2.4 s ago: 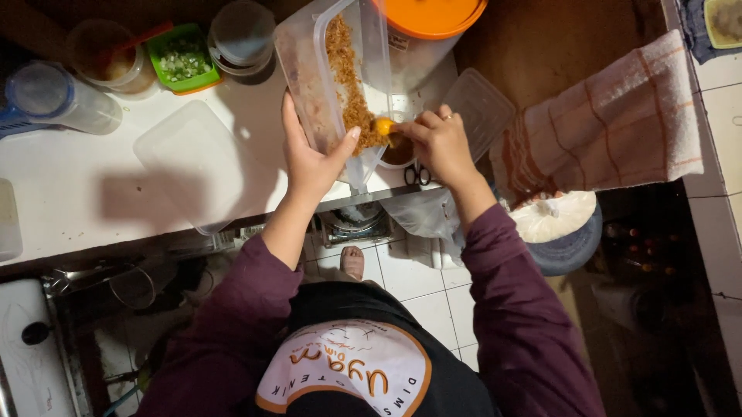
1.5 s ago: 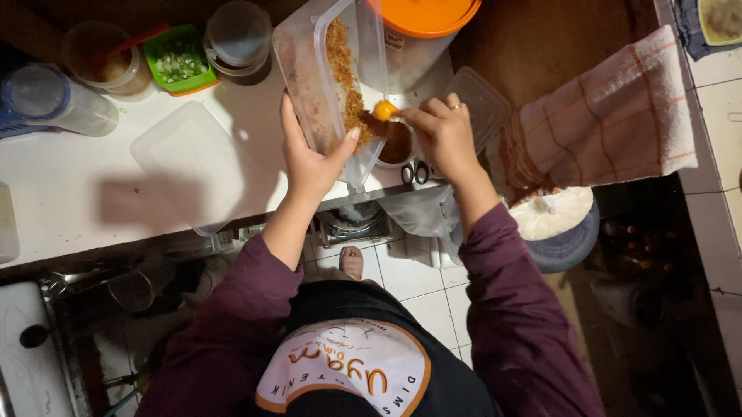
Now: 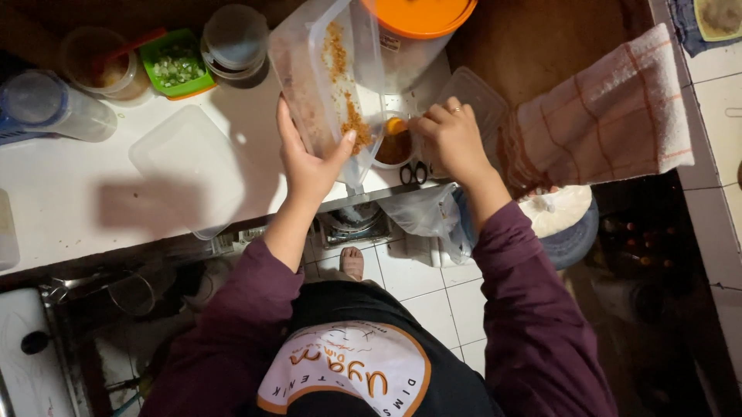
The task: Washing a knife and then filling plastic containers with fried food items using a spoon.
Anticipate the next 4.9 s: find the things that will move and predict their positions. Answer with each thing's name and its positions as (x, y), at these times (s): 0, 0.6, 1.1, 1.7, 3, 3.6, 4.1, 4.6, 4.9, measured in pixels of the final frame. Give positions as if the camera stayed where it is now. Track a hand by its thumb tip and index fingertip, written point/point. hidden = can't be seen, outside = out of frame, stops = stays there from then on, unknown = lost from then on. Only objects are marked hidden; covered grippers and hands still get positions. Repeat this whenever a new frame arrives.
clear rectangular container of fried food: (327, 89) (263, 102) (207, 134) (195, 151) (200, 145) (164, 157) (171, 165) (170, 191) (160, 236)
small orange spoon: (397, 125) (384, 133) (380, 139) (387, 142) hidden hidden hidden hidden hidden
small round plastic tub: (393, 145) (393, 145) (393, 145) (393, 145) (378, 139) (304, 152) (303, 148) (307, 105) (290, 57)
small round translucent lid: hidden hidden (312, 170) (302, 168) (369, 137) (294, 148) (295, 143) (302, 101) (288, 50)
left hand: (353, 138)/(283, 96) (278, 140)/(217, 135) (193, 174)/(165, 179) (163, 188)/(145, 171) (179, 184)/(159, 174) (150, 190)/(126, 181) (154, 200)/(129, 191) (144, 220)/(119, 205) (132, 265)/(116, 252)
right hand: (419, 130)/(413, 132) (396, 138)/(394, 135) (382, 161)/(379, 144) (305, 199)/(299, 135) (364, 175)/(360, 109) (292, 159)/(285, 117) (279, 159)/(289, 114) (289, 95)/(295, 57) (231, 55)/(242, 34)

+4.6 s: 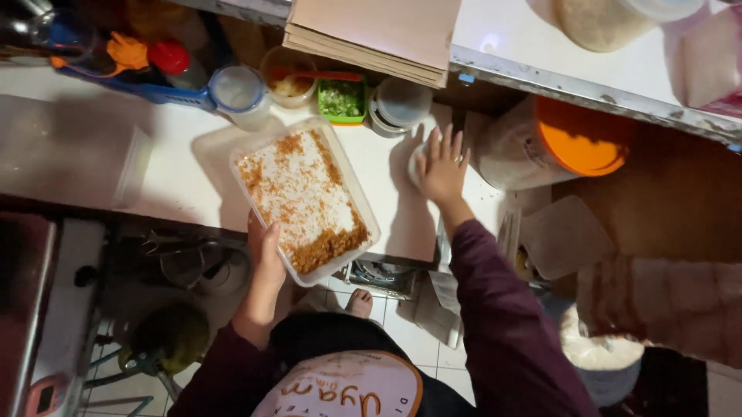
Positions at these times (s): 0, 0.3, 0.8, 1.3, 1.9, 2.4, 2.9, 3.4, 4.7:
clear rectangular container of fried food: (304, 200) (264, 231) (301, 210) (260, 255) outside outside outside outside hidden
translucent rectangular lid: (316, 189) (316, 189) (328, 193) (236, 323) outside outside outside outside hidden
small round plastic tub: (430, 169) (437, 129) stops
small round translucent lid: (430, 166) (440, 124) (447, 126) stops
left hand: (277, 218)/(255, 194) (235, 249)/(221, 230) (263, 222)/(268, 205) (242, 271)/(221, 262) outside outside outside outside unknown
right hand: (418, 155)/(436, 128) (387, 107)/(402, 95) (364, 194)/(370, 182) (278, 274)/(263, 266) outside outside outside outside unknown

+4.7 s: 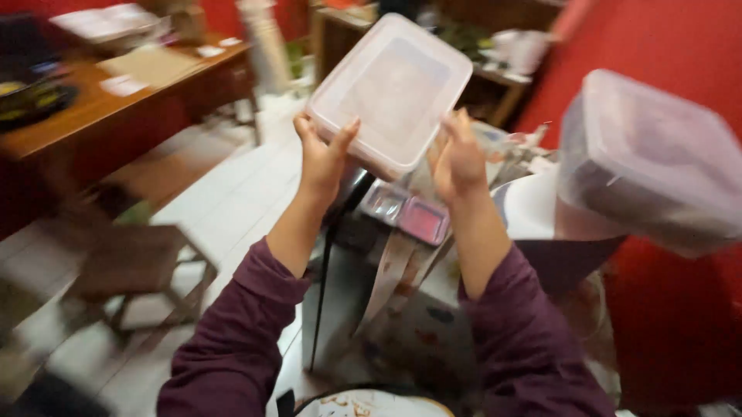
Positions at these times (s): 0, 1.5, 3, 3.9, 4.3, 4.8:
left hand: (355, 120)/(316, 110) outside outside outside outside outside
right hand: (437, 106)/(458, 91) outside outside outside outside outside

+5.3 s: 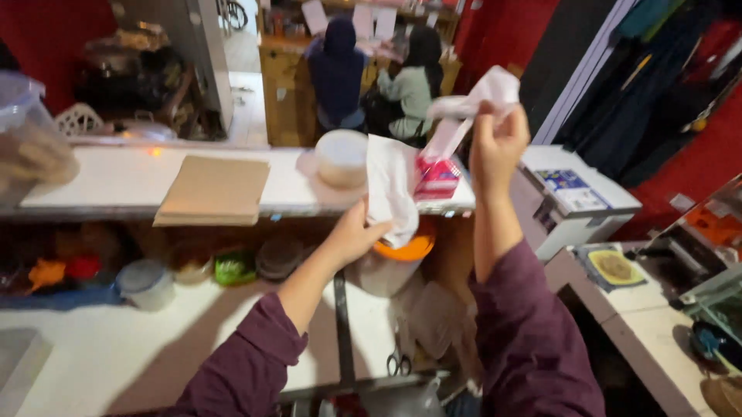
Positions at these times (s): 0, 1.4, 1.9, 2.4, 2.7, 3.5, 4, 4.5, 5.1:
white tissue: (392, 189) (264, 361) (378, 296) (382, 285) (384, 302) (358, 305) (340, 308) (291, 307) (279, 292)
left hand: (395, 226)/(388, 201) (252, 348)/(254, 333) (383, 299)/(388, 292) (383, 291)/(383, 286) (376, 299)/(380, 291) (297, 315)/(303, 312) (236, 343)/(242, 340) (215, 350)/(221, 347) (145, 360)/(154, 356)
right hand: (485, 112)/(491, 104) (271, 386)/(268, 362) (391, 314)/(397, 308) (366, 318)/(398, 296) (384, 316)/(407, 311) (292, 366)/(293, 342) (354, 328)/(364, 307) (290, 333)/(309, 314) (278, 313)/(299, 296)

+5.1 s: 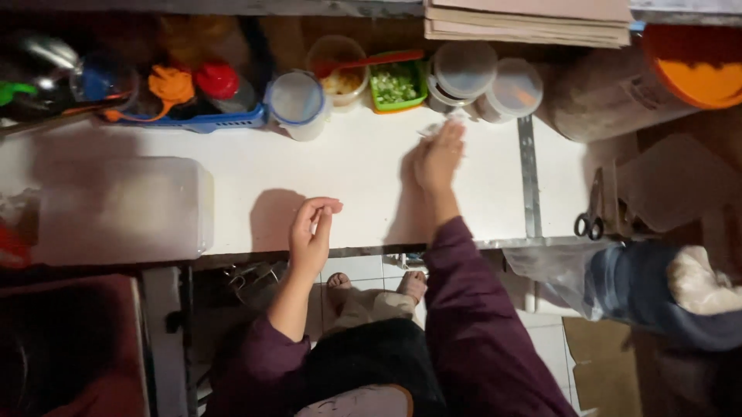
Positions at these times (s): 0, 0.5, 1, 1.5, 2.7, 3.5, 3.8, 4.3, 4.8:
white tissue: (449, 123) (410, 135) (420, 128) (440, 131) (355, 142) (402, 184) (470, 141) (447, 177) (295, 190)
green tub of chopped scallions: (397, 83) (397, 83) (400, 88) (389, 146) (337, 201) (399, 129) (393, 104) (398, 95) (398, 95)
left hand: (328, 206)/(336, 203) (360, 183)/(361, 172) (394, 105)/(368, 96) (370, 158)/(357, 146) (314, 212)/(305, 194) (370, 138)/(366, 126) (374, 122)/(366, 115) (386, 149)/(377, 132) (292, 230)/(297, 217)
right hand: (424, 141)/(451, 122) (408, 158)/(406, 134) (431, 144)/(421, 122) (442, 156)/(440, 135) (355, 160)/(344, 139) (408, 213)/(397, 193) (468, 153)/(467, 142) (451, 206)/(447, 183) (285, 234)/(280, 198)

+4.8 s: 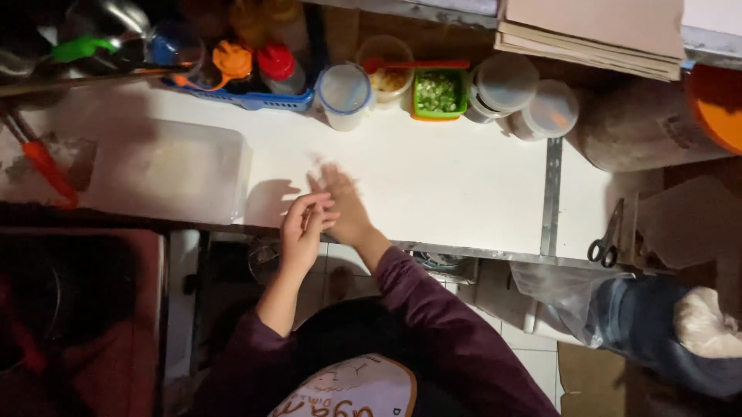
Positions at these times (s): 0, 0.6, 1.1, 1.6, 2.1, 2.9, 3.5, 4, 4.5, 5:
white tissue: (325, 170) (346, 139) (364, 111) (328, 113) (298, 170) (343, 89) (345, 102) (319, 149) (435, 149) (385, 186)
clear jar with blue-rimmed lid: (344, 95) (342, 93) (303, 163) (269, 215) (280, 210) (261, 218) (279, 209) (295, 182) (341, 120) (362, 113)
left hand: (318, 206)/(325, 194) (365, 136)/(313, 107) (340, 181)/(290, 150) (312, 234)/(269, 207) (311, 242)/(268, 213) (297, 248)/(247, 220) (313, 237)/(266, 210) (326, 213)/(274, 185) (361, 148)/(318, 119) (377, 139)/(330, 111)
right hand: (309, 211)/(308, 176) (355, 182)/(367, 152) (357, 147)/(367, 116) (325, 124)/(328, 116) (305, 207)/(296, 176) (350, 108)/(337, 96) (353, 133)/(338, 112) (330, 192)/(320, 177) (433, 170)/(435, 152) (393, 212)/(388, 190)

